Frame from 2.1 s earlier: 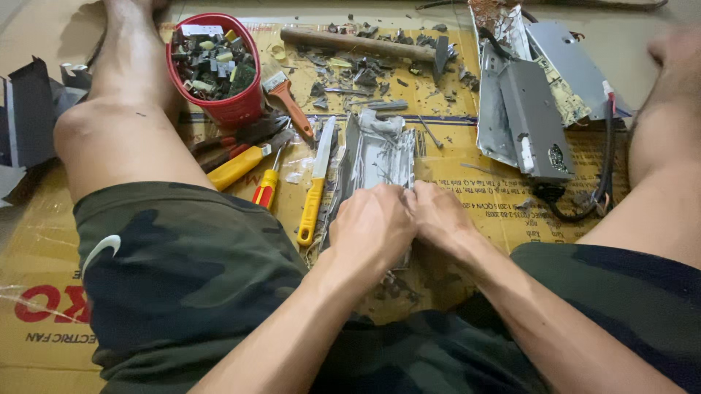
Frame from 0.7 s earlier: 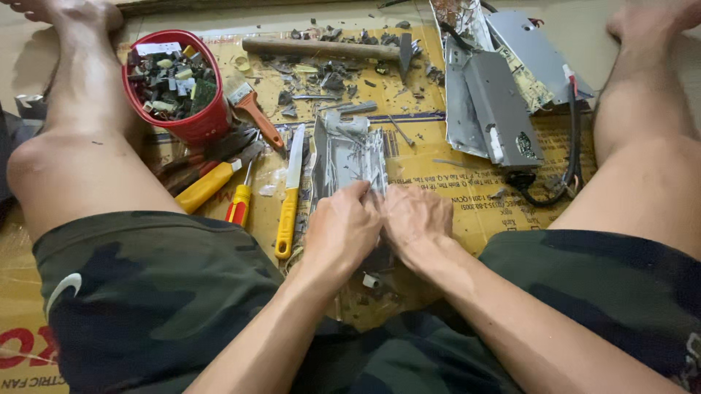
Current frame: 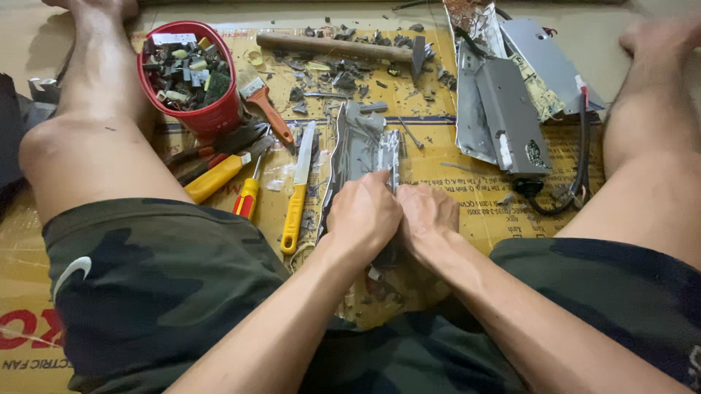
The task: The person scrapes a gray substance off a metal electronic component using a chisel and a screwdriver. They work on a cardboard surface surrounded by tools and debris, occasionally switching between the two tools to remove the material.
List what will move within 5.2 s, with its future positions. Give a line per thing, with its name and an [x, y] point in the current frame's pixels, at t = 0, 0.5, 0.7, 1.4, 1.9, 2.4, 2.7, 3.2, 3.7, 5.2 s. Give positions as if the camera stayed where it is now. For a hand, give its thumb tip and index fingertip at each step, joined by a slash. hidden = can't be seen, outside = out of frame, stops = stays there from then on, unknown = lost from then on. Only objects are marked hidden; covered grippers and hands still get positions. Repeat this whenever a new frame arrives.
gray metal casing: [361, 175] [365, 187] [360, 174] [360, 179] [402, 173] [392, 190] [392, 200] [379, 220] [376, 217] [367, 218]
yellow-handled knife: [299, 188] [299, 188] [299, 188] [299, 188] [299, 188] [292, 187] [286, 178] [276, 165] [294, 187] [274, 176]
left hand: [396, 191]/[389, 189] [388, 159]/[384, 167] [402, 187]/[385, 181] [377, 167]/[376, 184] [377, 162]/[381, 156] [311, 188]/[294, 161] [314, 138]/[309, 142] [316, 150]/[311, 161] [330, 184]/[328, 202] [319, 176]/[310, 196]
right hand: [407, 195]/[412, 209] [404, 206]/[401, 219] [403, 192]/[405, 205] [400, 202]/[399, 208] [425, 162]/[431, 170] [409, 195]/[417, 159] [418, 200]/[414, 169] [403, 209]/[403, 190] [401, 214]/[396, 200] [391, 199]/[388, 200]

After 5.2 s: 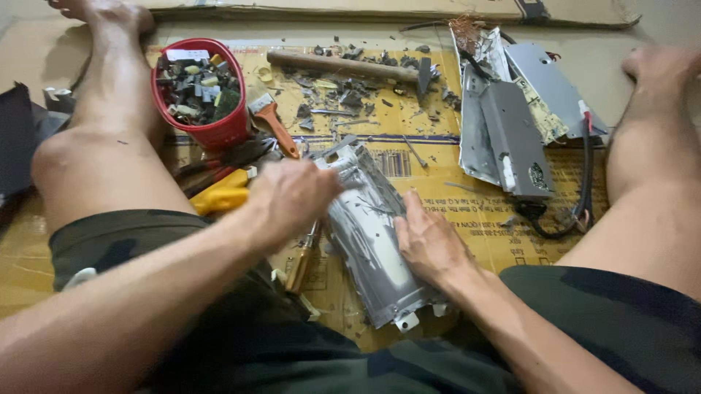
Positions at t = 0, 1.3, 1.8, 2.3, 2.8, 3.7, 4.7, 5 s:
yellow-handled knife: [279, 190] [284, 210] [284, 211] [281, 218] [293, 227] [303, 228] [278, 188] [271, 188]
left hand: [323, 192]/[314, 211] [323, 201]/[320, 219] [325, 199]/[319, 215] [328, 204]/[320, 226] [336, 224]/[326, 236] [340, 224]/[333, 238] [321, 181]/[314, 193] [315, 175]/[305, 187]
right hand: [394, 216]/[391, 217] [399, 231]/[395, 229] [403, 229]/[417, 237] [408, 234]/[426, 235] [416, 230]/[432, 228] [405, 233]/[425, 234] [406, 232]/[423, 230] [405, 227]/[412, 228]

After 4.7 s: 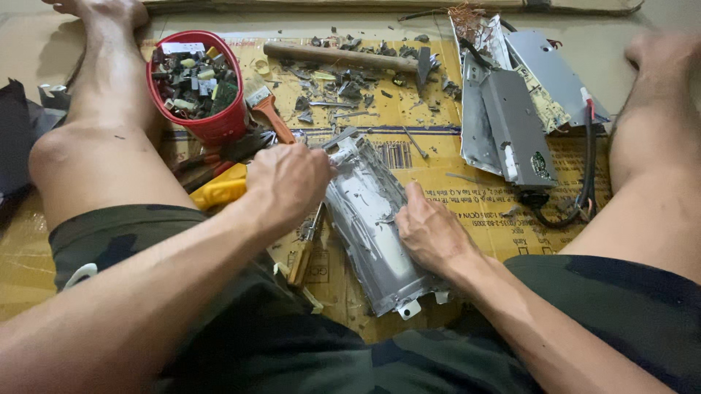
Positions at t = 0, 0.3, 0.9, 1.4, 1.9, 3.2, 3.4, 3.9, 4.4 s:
yellow-handled knife: [274, 181] [267, 181] [280, 186] [265, 180] [256, 184] [266, 186] [265, 190] [273, 190] [271, 184]
left hand: [318, 173]/[311, 185] [311, 167]/[301, 180] [317, 171]/[316, 186] [306, 174]/[303, 192] [293, 171]/[293, 186] [305, 174]/[303, 193] [306, 173]/[303, 192] [313, 186]/[308, 207] [312, 179]/[309, 196]
right hand: [404, 223]/[422, 221] [403, 218]/[410, 219] [405, 219]/[421, 218] [401, 224]/[420, 223] [407, 222]/[425, 221] [402, 217]/[407, 218] [405, 219]/[409, 218] [403, 222]/[403, 215] [408, 215]/[405, 209]

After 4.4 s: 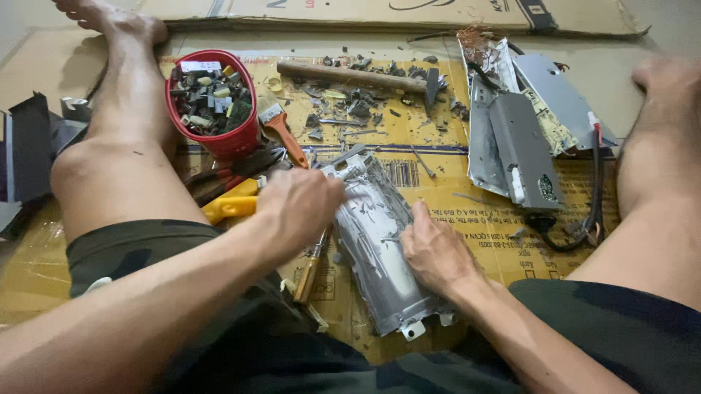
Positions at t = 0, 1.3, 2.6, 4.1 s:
gray metal casing: [379, 243] [410, 204] [421, 226] [422, 231]
yellow-handled knife: [279, 202] [260, 191] hidden [263, 223]
orange-handled paintbrush: [283, 132] [283, 132] [358, 135] [358, 162]
left hand: [319, 199]/[316, 215] [294, 168]/[285, 180] [346, 111]/[346, 123] [352, 144]/[352, 149]
right hand: [413, 236]/[410, 229] [437, 210]/[430, 200] [463, 240]/[438, 210] [442, 241]/[438, 216]

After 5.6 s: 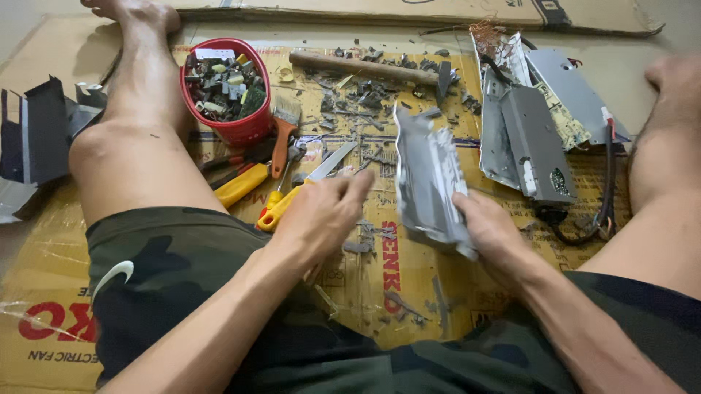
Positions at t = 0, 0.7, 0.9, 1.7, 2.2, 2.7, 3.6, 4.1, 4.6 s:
gray metal casing: [429, 181] [404, 171] [411, 179] [434, 167] [428, 164] [423, 162] [423, 162] [422, 163] [416, 163]
yellow-handled knife: [306, 186] [306, 186] [306, 186] [331, 204] [354, 206] [352, 209] [357, 193] stops
left hand: [375, 170]/[365, 215] [337, 131]/[354, 127] [352, 126]/[371, 122] [362, 192]/[349, 202] [387, 204]/[370, 216] [379, 211]/[375, 228] [372, 193]/[361, 203] [374, 187]/[363, 199] [376, 187]/[368, 197]
right hand: [443, 191]/[442, 200] [487, 192]/[517, 164] [467, 221]/[462, 187] [471, 209]/[482, 188] [459, 212]/[471, 197] [455, 210]/[464, 198] [448, 215]/[462, 203] [449, 216]/[461, 206] [449, 211]/[455, 205]

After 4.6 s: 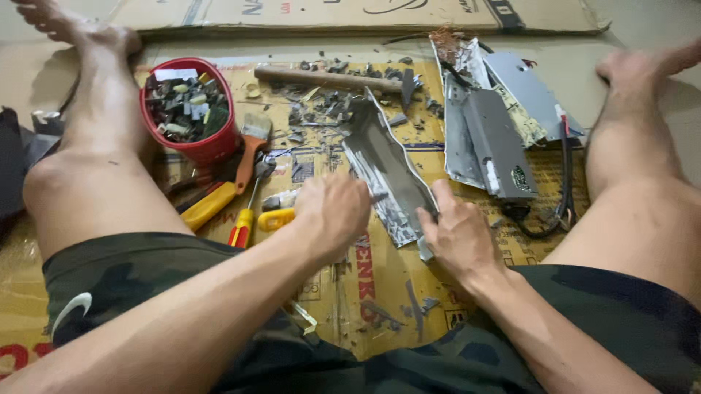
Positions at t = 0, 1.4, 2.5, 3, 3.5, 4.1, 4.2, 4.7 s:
yellow-handled knife: [323, 209] [325, 245] [321, 228] [318, 239] [319, 245] [317, 240] [300, 218] [305, 238]
left hand: [351, 195]/[345, 205] [354, 241]/[347, 250] [372, 215]/[356, 226] [365, 229]/[353, 243] [365, 237]/[357, 258] [369, 243]/[356, 255] [349, 218]/[337, 222] [358, 225]/[345, 235]
right hand: [423, 215]/[429, 209] [421, 212]/[433, 201] [420, 211]/[431, 202] [421, 215]/[431, 205] [423, 214]/[433, 204] [417, 227]/[429, 207] [412, 231]/[428, 209] [418, 227]/[432, 209]

